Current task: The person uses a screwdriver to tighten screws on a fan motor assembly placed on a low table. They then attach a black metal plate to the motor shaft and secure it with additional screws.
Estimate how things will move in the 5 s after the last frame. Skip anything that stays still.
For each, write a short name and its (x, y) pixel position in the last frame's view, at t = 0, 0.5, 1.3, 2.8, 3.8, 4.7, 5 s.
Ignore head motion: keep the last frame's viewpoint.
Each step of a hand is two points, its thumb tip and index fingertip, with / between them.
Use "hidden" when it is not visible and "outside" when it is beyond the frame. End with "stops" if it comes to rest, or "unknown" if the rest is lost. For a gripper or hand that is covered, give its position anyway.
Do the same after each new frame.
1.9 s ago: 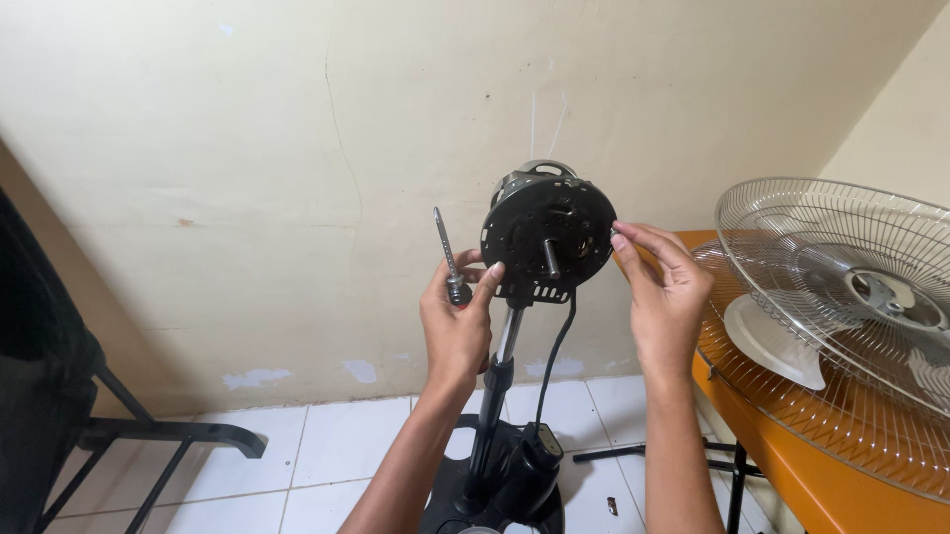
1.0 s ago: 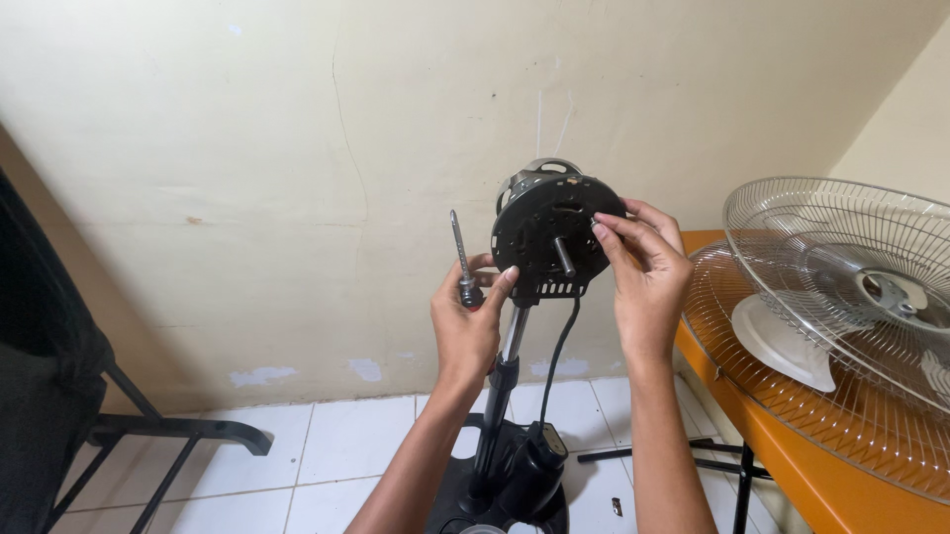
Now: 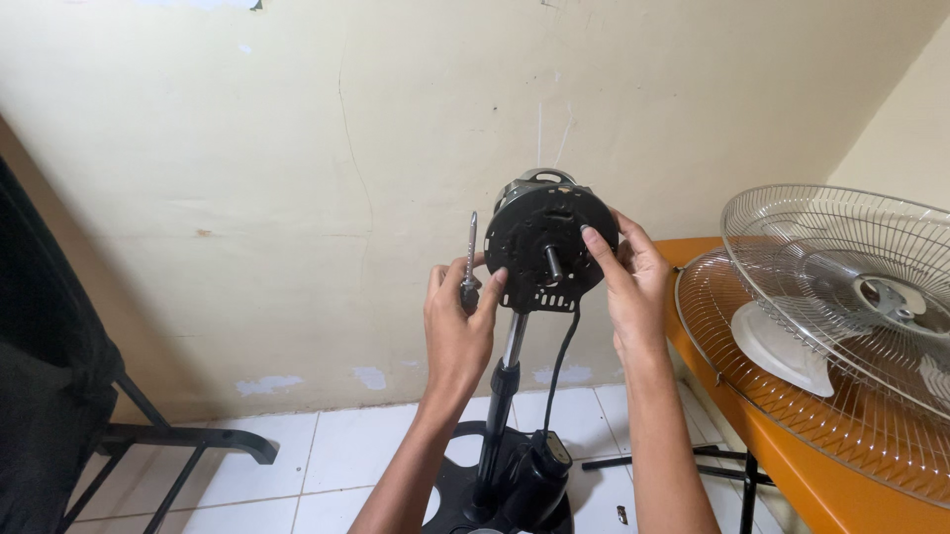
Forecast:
screwdriver with red and black handle: (469, 276) (507, 275) (573, 254) (560, 301) (453, 478) (453, 493) (451, 491)
left hand: (503, 272)/(491, 260) (507, 290)/(524, 243) (541, 317)/(563, 255) (566, 324)/(573, 277) (478, 517)/(464, 453) (472, 522)/(468, 473) (469, 523)/(467, 473)
right hand: (588, 234)/(597, 207) (579, 239)/(597, 201) (583, 249)/(595, 213) (597, 259)/(596, 231) outside outside outside

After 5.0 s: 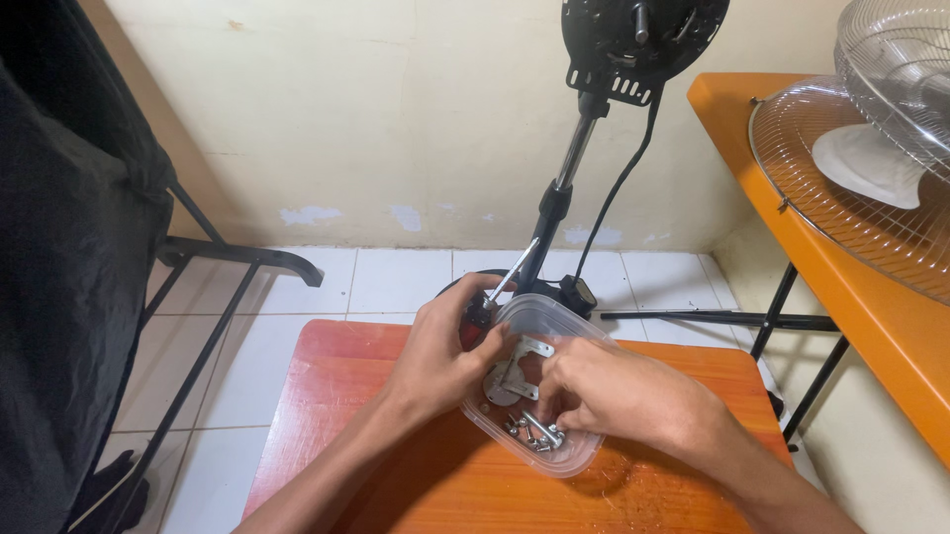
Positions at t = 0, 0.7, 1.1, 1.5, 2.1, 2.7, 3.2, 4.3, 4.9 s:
screwdriver with red and black handle: (491, 300) (482, 314) (511, 205) (642, 92) (659, 114) (629, 106) (640, 124) (576, 94) (555, 100)
fan motor head with round black plate: (643, 24) (643, 24) (643, 24) (643, 24) (643, 24) (643, 24) (643, 24) (616, 59) (619, 59)
small silver screw: hidden hidden (630, 163) (699, 66) (708, 71) (656, 60) (718, 44) outside (604, 11)
left hand: (507, 327)/(507, 287) (504, 332)/(505, 301) (508, 238)/(515, 179) (645, 123)/(658, 71) (661, 136)/(662, 107) (609, 153)/(629, 92) (644, 156)/(635, 112) (579, 120)/(580, 83) (557, 123)/(556, 85)
right hand: (567, 430)/(545, 418) (582, 397)/(551, 389) (640, 184)/(635, 157) (711, 87)/(713, 62) (717, 89)/(720, 67) (664, 79)/(664, 58) (734, 56)/(721, 31) (652, 93)/(682, 66) (661, 90)/(679, 74)

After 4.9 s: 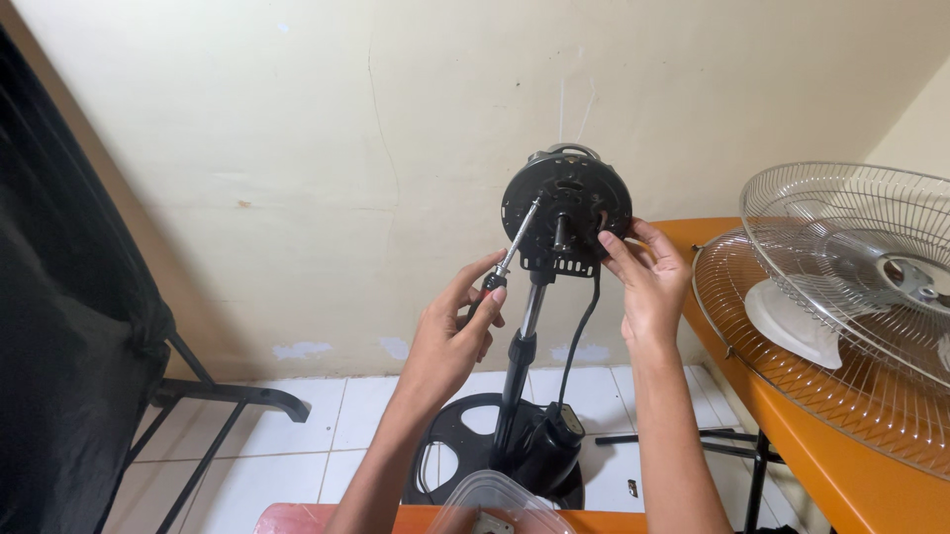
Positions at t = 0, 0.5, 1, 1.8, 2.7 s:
screwdriver with red and black handle: (503, 267) (506, 259) (510, 246) (506, 208) (507, 213)
left hand: (505, 290)/(505, 251) (506, 282)/(506, 246) (511, 263)/(512, 231) (517, 212)/(507, 166) (506, 228)/(502, 215)
right hand: (603, 238)/(618, 221) (598, 239)/(609, 226) (598, 239)/(610, 225) (590, 239)/(600, 227) (565, 196)/(570, 157)

